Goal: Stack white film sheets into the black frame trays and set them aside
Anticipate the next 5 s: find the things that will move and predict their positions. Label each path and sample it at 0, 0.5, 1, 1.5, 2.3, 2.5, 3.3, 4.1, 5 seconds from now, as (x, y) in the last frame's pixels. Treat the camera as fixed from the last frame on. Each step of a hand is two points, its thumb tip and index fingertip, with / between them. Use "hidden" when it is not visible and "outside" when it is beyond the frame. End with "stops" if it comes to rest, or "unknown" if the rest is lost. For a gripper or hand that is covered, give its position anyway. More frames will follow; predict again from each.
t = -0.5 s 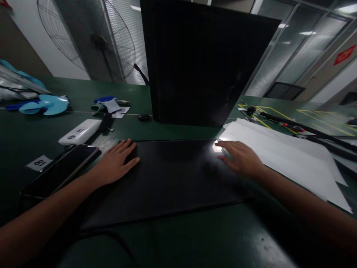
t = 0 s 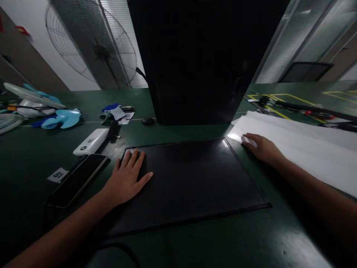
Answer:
left hand: (150, 173)/(144, 154) (149, 166)/(144, 150) stops
right hand: (243, 142)/(243, 137) (242, 141)/(244, 135) (241, 138)/(242, 134) (241, 138)/(242, 135) (240, 138)/(241, 137) (240, 139)/(240, 136) (236, 143)/(232, 137) (234, 146)/(233, 139) (234, 143)/(242, 135)

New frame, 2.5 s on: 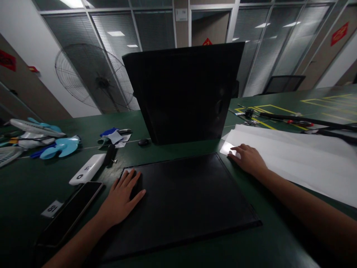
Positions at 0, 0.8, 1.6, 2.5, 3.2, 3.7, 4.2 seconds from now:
white film sheet: (287, 155) (287, 155) (287, 155) (287, 155) (286, 156) (293, 158) (239, 162)
right hand: (229, 154)/(230, 150) (226, 159)/(223, 152) (224, 162)/(224, 154) (225, 158)/(232, 149) (227, 156)/(233, 149) (242, 149)/(244, 151) (212, 188)/(214, 185)

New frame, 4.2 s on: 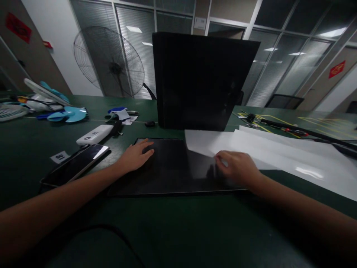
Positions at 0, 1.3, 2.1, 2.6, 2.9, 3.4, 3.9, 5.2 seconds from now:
white film sheet: (240, 149) (189, 163) (189, 163) (190, 164) stops
white film sheet: (304, 158) (304, 158) (304, 158) (304, 158) (304, 158) (280, 154) hidden (209, 168)
left hand: (153, 149)/(153, 143) (154, 157)/(152, 148) (147, 150)/(144, 140) (146, 151)/(149, 143) (146, 150)/(150, 143) (146, 150)/(150, 144) (146, 150)/(149, 143) (150, 150)/(149, 144)
right hand: (216, 160)/(216, 161) (234, 151)/(229, 147) (243, 147)/(248, 145) (243, 148)/(249, 147) (245, 150)/(251, 145) (253, 145)/(254, 146) unknown

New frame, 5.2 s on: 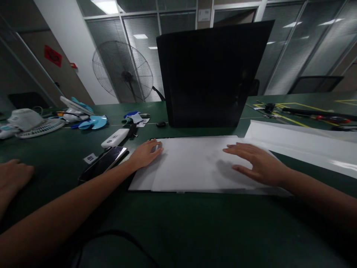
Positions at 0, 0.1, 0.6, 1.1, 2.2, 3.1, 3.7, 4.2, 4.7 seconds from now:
white film sheet: (220, 163) (220, 162) (207, 163) (200, 161) (200, 160) (200, 160) (200, 160) hidden hidden
white film sheet: (307, 145) (307, 145) (307, 145) (307, 145) hidden (245, 156) (216, 162) (207, 162) (202, 161)
left hand: (162, 149)/(161, 143) (163, 150)/(161, 143) (160, 150)/(159, 142) (153, 149)/(160, 143) (155, 148)/(159, 145) (156, 148)/(158, 145) (159, 145)/(156, 141) (159, 148)/(156, 142) (158, 148)/(156, 142)
right hand: (235, 168)/(224, 153) (239, 156)/(234, 152) (239, 160)/(229, 152) (262, 141)/(265, 133) unknown

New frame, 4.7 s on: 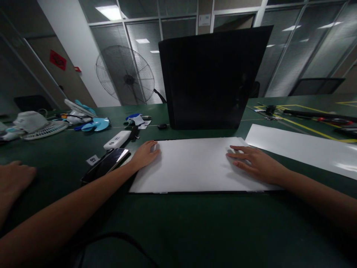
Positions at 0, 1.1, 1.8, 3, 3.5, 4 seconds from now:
glossy white film sheet: (307, 148) (307, 148) (307, 148) (307, 148) (345, 142) (349, 149)
right hand: (233, 161)/(227, 154) (238, 156)/(235, 149) (245, 149)/(248, 152) (259, 145)/(256, 140) (263, 140)/(261, 138) (257, 143)/(264, 139)

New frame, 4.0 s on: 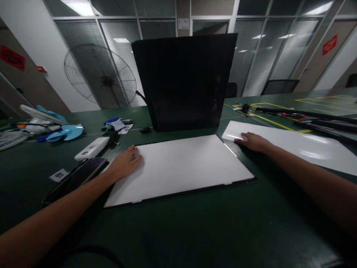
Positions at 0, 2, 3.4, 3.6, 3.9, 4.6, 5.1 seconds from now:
glossy white film sheet: (282, 144) (169, 162) (190, 161) (186, 163) (175, 166) (184, 164) (183, 165)
right hand: (235, 139)/(241, 135) (226, 146)/(227, 146) unknown

